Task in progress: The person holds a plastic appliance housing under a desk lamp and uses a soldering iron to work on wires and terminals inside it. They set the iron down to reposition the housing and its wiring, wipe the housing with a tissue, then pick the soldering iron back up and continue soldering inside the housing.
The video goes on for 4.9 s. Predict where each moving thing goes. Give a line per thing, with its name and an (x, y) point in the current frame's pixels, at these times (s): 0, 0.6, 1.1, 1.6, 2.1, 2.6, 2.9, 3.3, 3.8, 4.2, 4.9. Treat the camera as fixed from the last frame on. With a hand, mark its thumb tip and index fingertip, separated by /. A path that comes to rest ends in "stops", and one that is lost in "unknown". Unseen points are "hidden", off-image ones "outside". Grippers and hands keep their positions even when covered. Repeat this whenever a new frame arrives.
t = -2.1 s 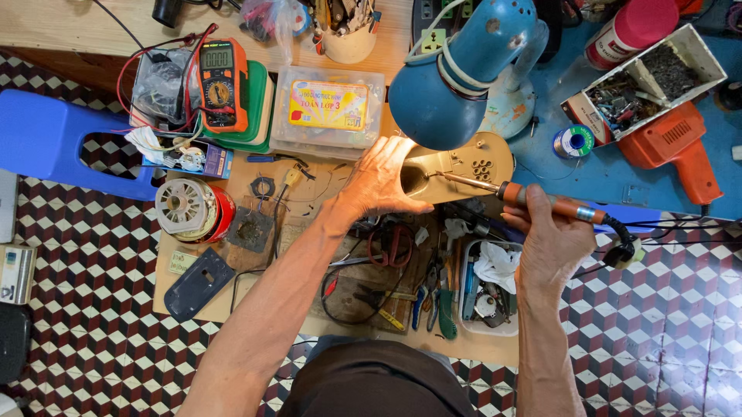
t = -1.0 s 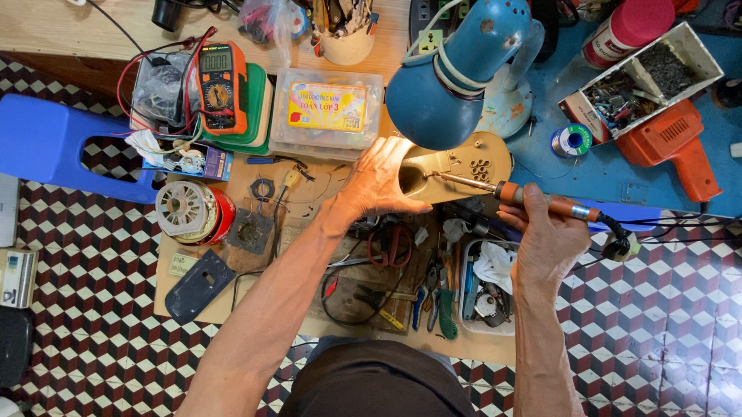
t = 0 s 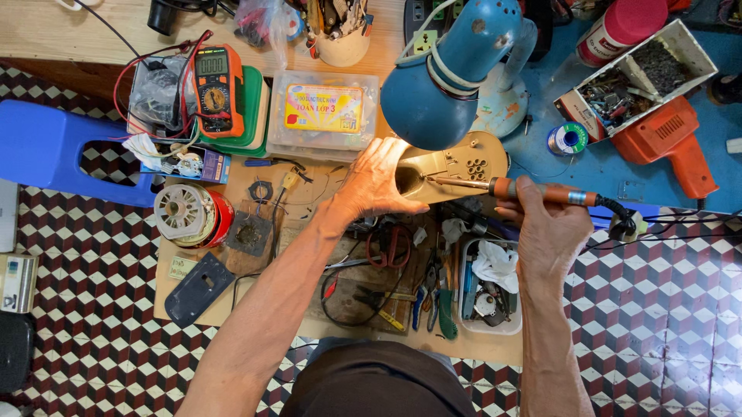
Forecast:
orange-handled soldering iron: (516, 190) (611, 270) (546, 318) (478, 300) (469, 296) (462, 296) (468, 297) (474, 303) (475, 304) (470, 304) (446, 299)
right hand: (527, 180)/(526, 186) (637, 270)/(630, 266) (571, 318)/(561, 315) (489, 284)/(481, 288) (479, 280)/(468, 282) (488, 291)/(480, 292) (497, 290)/(487, 292) (502, 291)/(485, 293) (502, 290)/(487, 294) (529, 304)/(519, 308) (444, 178)/(439, 173)

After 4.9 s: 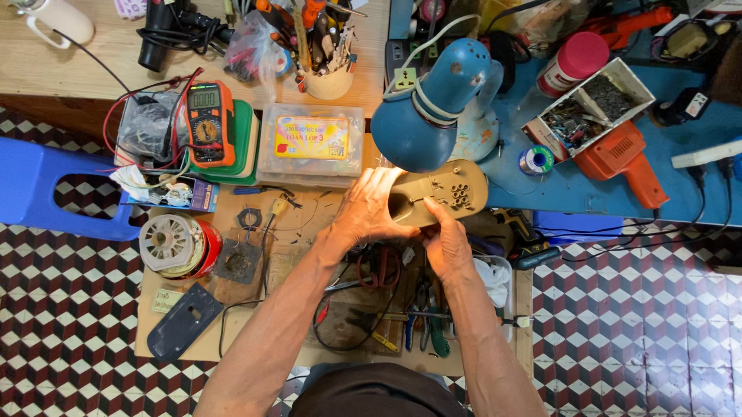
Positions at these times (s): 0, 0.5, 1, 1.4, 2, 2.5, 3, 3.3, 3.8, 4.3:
gold plastic appliance housing: (434, 195) (427, 198) (421, 202) (417, 203) (420, 202) (418, 200) (407, 202) (405, 202) (401, 206) (402, 208)
left hand: (414, 232)/(404, 170) (407, 233)/(397, 167) (376, 184)/(382, 174) (384, 185)/(389, 172) (395, 182)/(393, 175) (391, 179)/(390, 175) (374, 186)/(374, 181) (372, 187)/(371, 181) (366, 192)/(366, 187) (364, 194)/(365, 188)
right hand: (431, 198)/(425, 194) (414, 204)/(417, 197) (413, 207)/(418, 197) (413, 207)/(418, 198) (415, 208)/(420, 199) (412, 204)/(417, 194) (399, 207)/(403, 197) (397, 208)/(401, 198) (393, 211)/(397, 202) (393, 212)/(396, 206)

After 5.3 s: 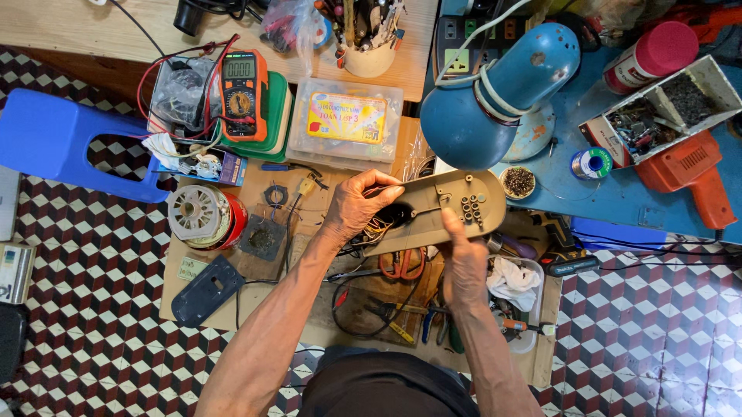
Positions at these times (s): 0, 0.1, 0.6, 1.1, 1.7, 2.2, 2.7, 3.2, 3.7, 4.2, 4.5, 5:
gold plastic appliance housing: (437, 210) (435, 210) (436, 216) (436, 214) (435, 213) (436, 212) (444, 211) (446, 212) (455, 206) (465, 200) stops
left hand: (398, 190)/(398, 185) (398, 192)/(398, 187) (400, 197)/(401, 191) (400, 196)/(400, 191) (400, 195)/(400, 188) (401, 193)/(401, 187) (414, 190)/(414, 185) (414, 190)/(414, 185) (425, 250)/(413, 172) (439, 236)/(433, 164) (443, 236)/(439, 158) (444, 238)/(437, 154)
right hand: (453, 214)/(448, 209) (499, 215)/(484, 202) (554, 202)/(518, 190) (551, 203)/(513, 193) (543, 200)/(509, 192) (527, 203)/(488, 188) (488, 217)/(474, 202) (433, 224)/(436, 214) (444, 217)/(446, 205) (460, 211)/(458, 200) stops

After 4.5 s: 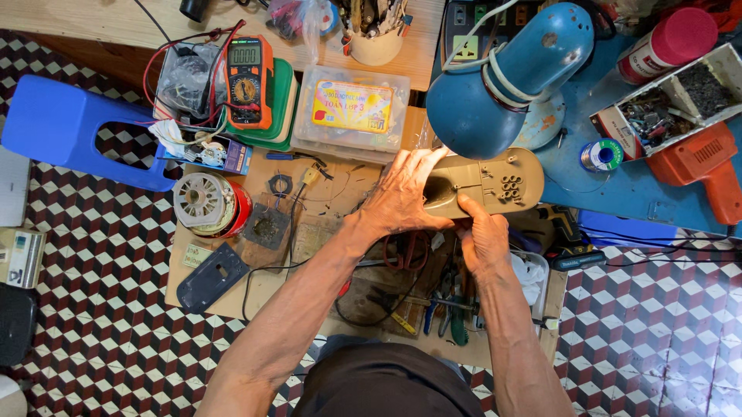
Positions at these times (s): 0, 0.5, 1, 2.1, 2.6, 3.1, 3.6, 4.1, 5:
small crumpled tissue scrap: hidden hidden hidden hidden hidden hidden (484, 240) (484, 240) (520, 236)
left hand: (447, 225)/(445, 146) (448, 227)/(443, 141) (447, 229)/(444, 142) (451, 221)/(441, 144) (450, 224)/(448, 145) (458, 221)/(453, 144) (458, 219)/(457, 147) (458, 222)/(459, 153) (454, 220)/(452, 150)
right hand: (463, 197)/(465, 185) (463, 197)/(465, 186) (462, 196)/(463, 187) (462, 195)/(462, 187) (461, 194)/(461, 186) (462, 192)/(463, 182) (606, 251)/(588, 247) (534, 264)/(532, 259) (518, 247)/(521, 248)

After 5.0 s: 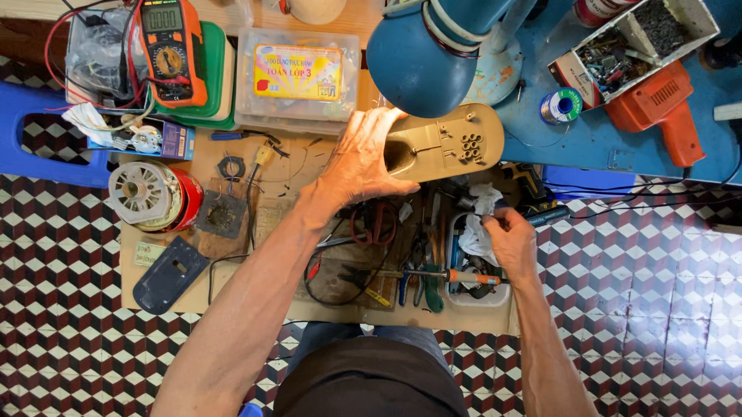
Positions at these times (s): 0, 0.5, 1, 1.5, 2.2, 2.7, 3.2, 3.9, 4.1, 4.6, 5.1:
gold plastic appliance housing: (438, 145) (437, 144) (439, 146) (428, 150) (428, 150) (428, 150) (428, 150) (424, 148) (418, 150) (420, 148) (424, 146)
white tissue: (475, 239) (475, 239) (493, 244) (511, 251) (514, 273) (545, 302) (500, 287) (410, 141) (406, 135) (400, 135) (395, 122)
torn white tissue piece: hidden hidden hidden hidden hidden (379, 248) (452, 216) (486, 186) stops
small crumpled tissue scrap: (485, 198) (436, 197) stops
left hand: (411, 188)/(402, 110) (413, 187)/(405, 111) (418, 192)/(412, 111) (430, 221)/(422, 168) (445, 278)/(462, 261) (346, 247)/(364, 237) (425, 236)/(444, 203) (408, 203)/(398, 113) (412, 195)/(395, 112) (411, 187)/(402, 111) (411, 182)/(399, 110)
right hand: (481, 210)/(485, 210) (418, 220)/(424, 211) (507, 238)/(511, 238) (530, 282)/(520, 274) (549, 259)/(531, 240) (537, 286)/(534, 278) (516, 265)/(517, 250) (424, 138)/(431, 134) (415, 135)/(416, 130) (412, 135)/(411, 129) (405, 127)/(412, 124)

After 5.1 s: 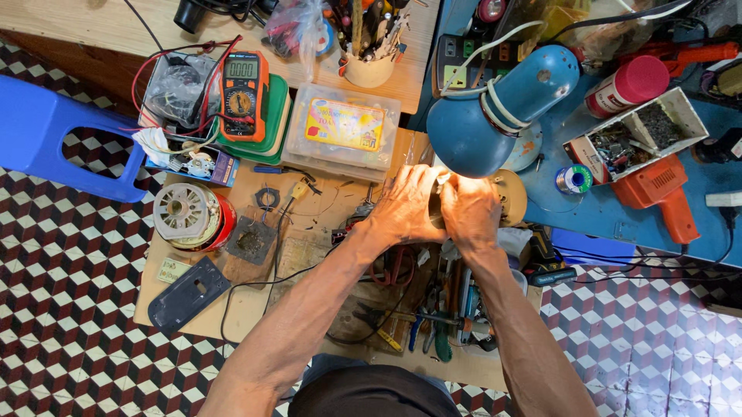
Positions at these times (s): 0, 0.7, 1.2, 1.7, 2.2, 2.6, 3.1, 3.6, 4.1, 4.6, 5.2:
gold plastic appliance housing: (459, 200) (469, 200) (471, 201) (474, 199) (474, 199) (472, 200) (473, 199) (474, 202) (468, 203) (467, 201) (474, 199)
white tissue: (444, 178) (536, 179) (538, 179) (545, 176) (541, 177) (536, 179) (537, 179) (533, 181) (485, 182) (451, 194) (575, 169)
left hand: (450, 230)/(447, 169) (454, 230)/(447, 167) (467, 235)/(461, 161) (467, 237)/(457, 162) (471, 233)/(463, 159) (463, 228)/(456, 162) (463, 232)/(456, 161) (458, 230)/(454, 165) (454, 232)/(447, 166) (452, 230)/(447, 162) (460, 229)/(457, 167)
right hand: (449, 183)/(454, 181) (540, 188)/(526, 184) (539, 188)/(528, 188) (545, 183)/(530, 181) (539, 185)/(525, 184) (532, 186)/(523, 186) (535, 184)/(520, 183) (543, 188)/(530, 181) (494, 189)/(494, 183) (460, 193)/(459, 188) (597, 200)/(603, 192)

